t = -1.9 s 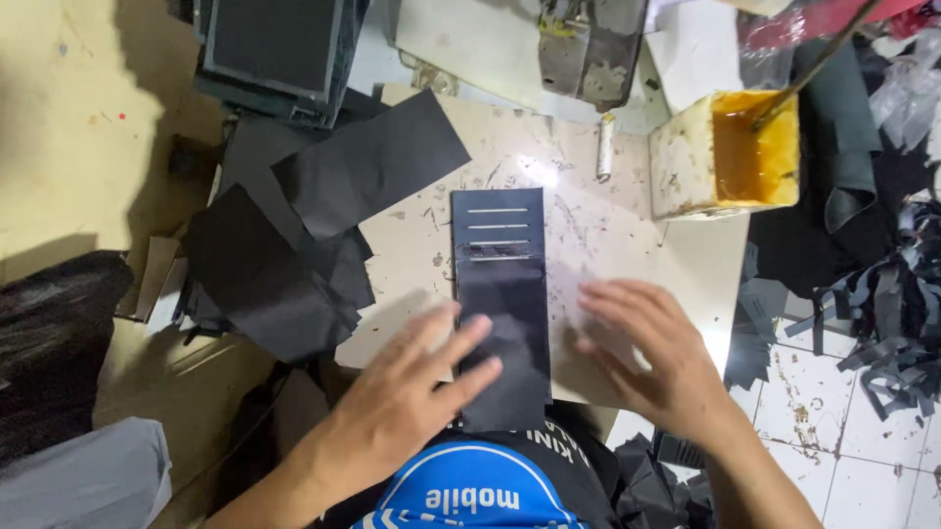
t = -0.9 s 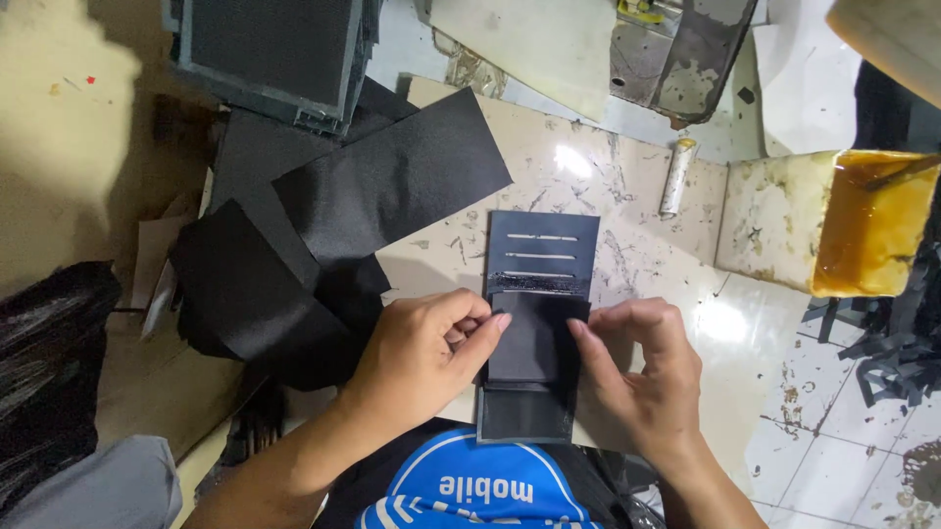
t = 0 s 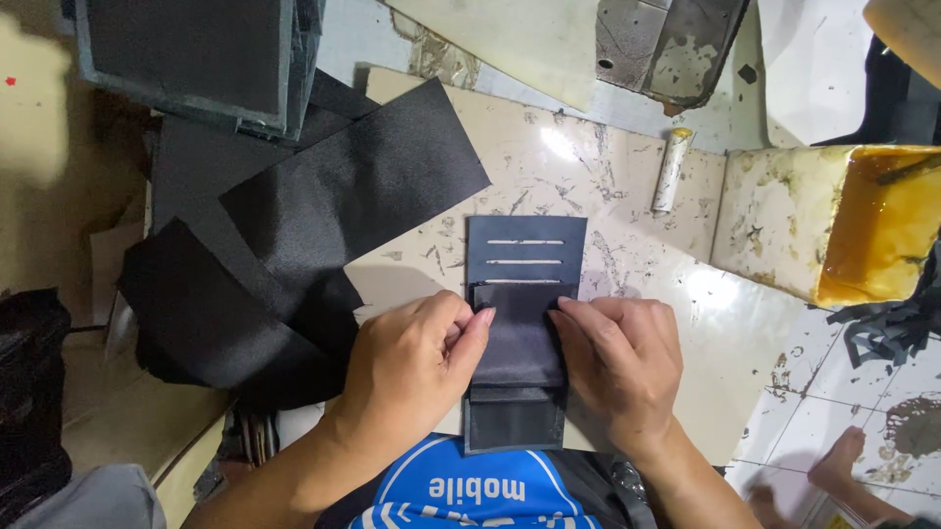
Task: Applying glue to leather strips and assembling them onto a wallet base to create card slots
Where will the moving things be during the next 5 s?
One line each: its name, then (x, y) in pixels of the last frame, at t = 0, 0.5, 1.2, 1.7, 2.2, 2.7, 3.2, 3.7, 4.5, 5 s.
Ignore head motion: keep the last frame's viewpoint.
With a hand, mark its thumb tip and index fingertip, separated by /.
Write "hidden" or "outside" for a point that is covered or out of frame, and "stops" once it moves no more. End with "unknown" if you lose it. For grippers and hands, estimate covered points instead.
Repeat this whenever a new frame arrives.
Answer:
dark leather wallet base with card slots: (519, 332) (519, 334) (522, 351) (521, 350) (526, 362) (519, 366) (517, 366) (518, 372) (493, 391) (502, 384)
left hand: (488, 316)/(460, 339) (488, 317)/(455, 335) (507, 390)/(487, 311) (550, 403)/(541, 323) (539, 424)/(531, 335) (383, 349)/(381, 322) (472, 304)/(474, 240) (482, 297)/(475, 213) (338, 332)/(326, 291) (385, 306)/(376, 246)
right hand: (562, 311)/(564, 301) (568, 312)/(562, 299) (567, 291)/(630, 212) (560, 299)/(625, 225) (571, 308)/(639, 236) (570, 310)/(592, 225) (565, 277)/(566, 229) (463, 327)/(477, 277) (422, 336)/(451, 185) (425, 359)/(432, 216)

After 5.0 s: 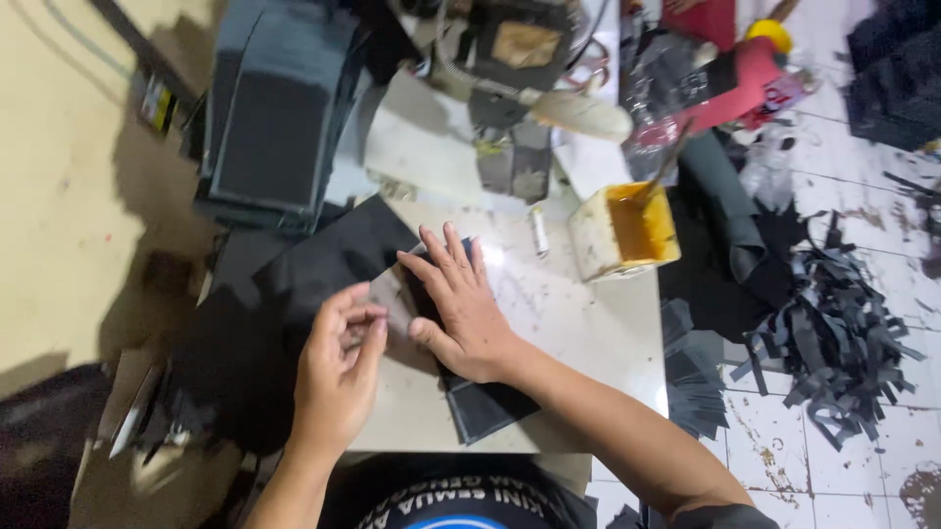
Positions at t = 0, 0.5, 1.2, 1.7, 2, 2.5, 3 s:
dark leather wallet base with card slots: (463, 341) (476, 351) (497, 359) (488, 353) (486, 361) (455, 370) (438, 368)
left hand: (380, 325)/(369, 291) (369, 336)/(353, 297) (400, 350)/(366, 304) (436, 352)/(422, 321) (404, 357)/(403, 309) (411, 363)/(429, 324) (388, 366)/(381, 325)
right hand: (410, 326)/(401, 255) (421, 300)/(420, 236) (477, 317)/(457, 252) (568, 373)/(532, 291) (644, 415)/(590, 325) (531, 369)/(525, 309) (533, 335)/(534, 294)

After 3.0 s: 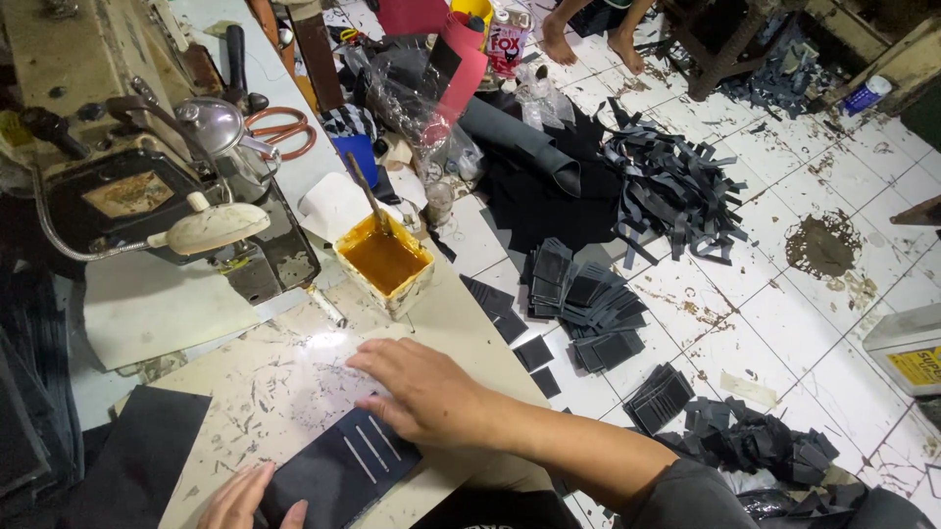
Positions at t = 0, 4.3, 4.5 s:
dark leather wallet base with card slots: (316, 485) hidden (321, 462)
small white glue applicator stick: (326, 306) (301, 355) (313, 340)
right hand: (362, 406)/(346, 365) (301, 363)/(282, 341) (336, 366)/(304, 330)

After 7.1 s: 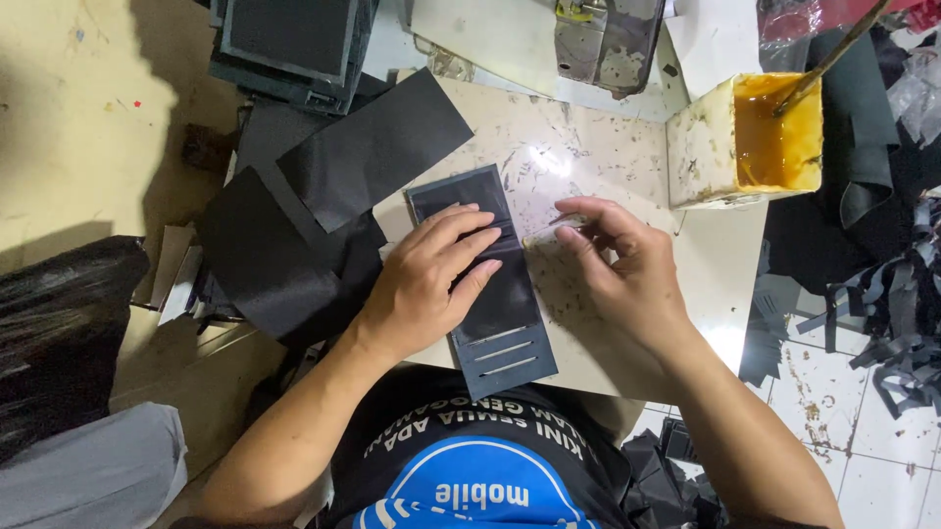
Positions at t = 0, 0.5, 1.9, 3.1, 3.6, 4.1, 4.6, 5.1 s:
dark leather wallet base with card slots: (482, 282) (482, 277) (490, 286) (497, 267) (467, 295) (486, 295) stops
small white glue applicator stick: (556, 231) (544, 235) (643, 293) (599, 291) (777, 145) (789, 137) (645, 312) (551, 251)
left hand: (497, 262)/(500, 233) (499, 256)/(503, 233) (518, 240)/(506, 166) (500, 192)/(481, 150) (398, 246)/(402, 230) (462, 297)/(442, 257) (541, 388)/(514, 305) (546, 378)/(512, 295)
right hand: (561, 232)/(557, 208) (547, 240)/(545, 221) (657, 299)/(666, 263) (604, 305)/(591, 269) (788, 147)/(796, 108) (807, 136)/(808, 105) (652, 326)/(661, 299) (558, 252)/(550, 231)

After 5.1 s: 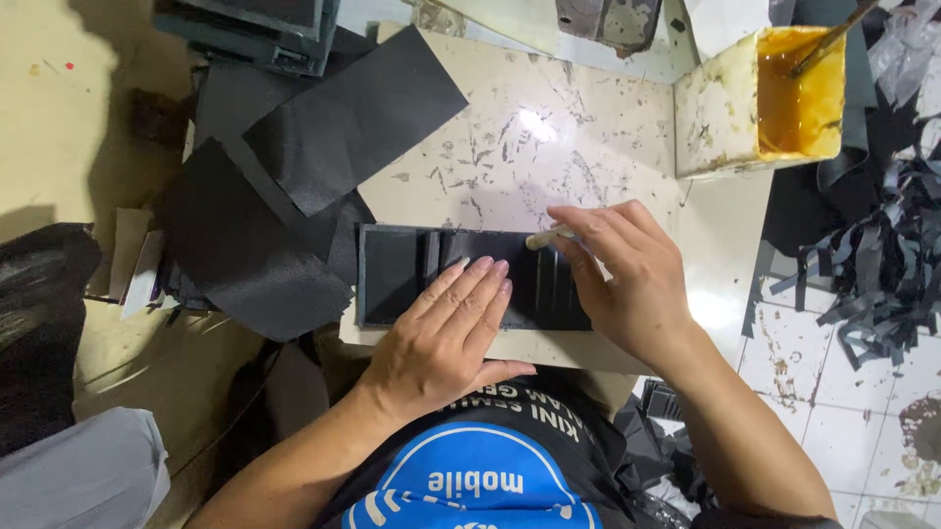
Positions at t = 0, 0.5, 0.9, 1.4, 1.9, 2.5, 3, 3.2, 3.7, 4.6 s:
dark leather wallet base with card slots: (473, 279) (473, 277) (473, 278) (474, 275) (474, 275) (475, 276) (480, 276) (491, 285) (524, 284) (508, 264)
small white glue applicator stick: (553, 235) (547, 237) (551, 238) (544, 266) (540, 256) (553, 286) (544, 321) (700, 257) (794, 118) (576, 215)
left hand: (542, 369)/(509, 282) (541, 369)/(507, 280) (541, 369)/(508, 282) (544, 368)/(509, 280) (543, 365)/(508, 280) (539, 362)/(512, 280) (500, 282)/(487, 230) (496, 271)/(475, 257) (498, 277)/(471, 207) (530, 364)/(526, 312)
right hand: (560, 236)/(553, 214) (553, 233)/(547, 213) (563, 235)/(553, 216) (555, 270)/(545, 246) (548, 265)/(536, 240) (564, 288)/(552, 270) (554, 332)/(541, 307) (728, 258)/(727, 244) (808, 112)/(808, 80) (584, 219)/(577, 189)

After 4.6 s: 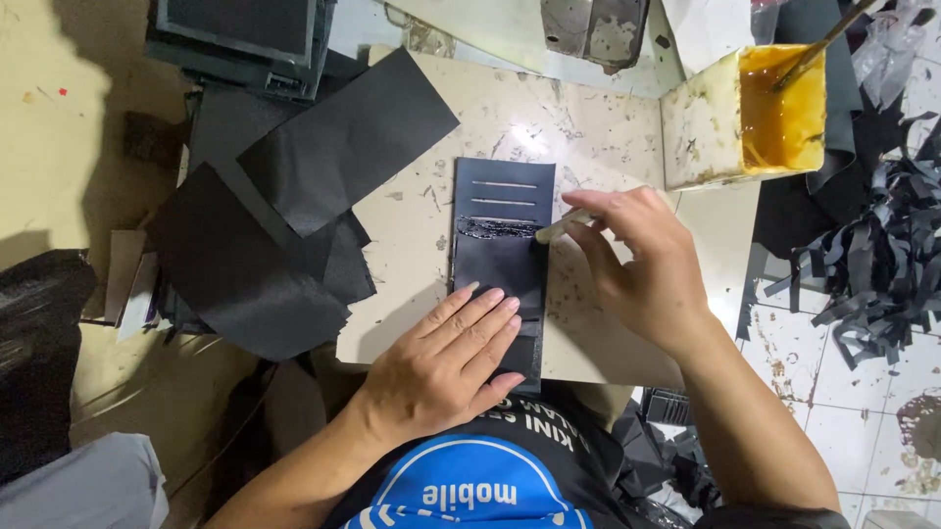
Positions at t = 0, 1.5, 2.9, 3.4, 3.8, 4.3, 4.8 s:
dark leather wallet base with card slots: (500, 275) (526, 259) (497, 274) (509, 269) stops
small white glue applicator stick: (565, 225) (484, 277) (630, 220) (615, 97) (609, 108) stops
black rectangular lining strip: (348, 141) (348, 141) (348, 141) (363, 147) (435, 195) (516, 339) (508, 289)
left hand: (525, 373)/(520, 322) (526, 391)/(524, 351) (526, 402)/(524, 355) (408, 131)/(390, 93) (437, 200)/(447, 172) (492, 317)/(476, 331) (485, 254)/(459, 278)
right hand: (573, 229)/(565, 200) (476, 279)/(458, 261) (658, 252)/(643, 246) (571, 165)/(586, 127) (596, 224)/(606, 164) (547, 328)/(609, 247) (552, 251)/(599, 185)

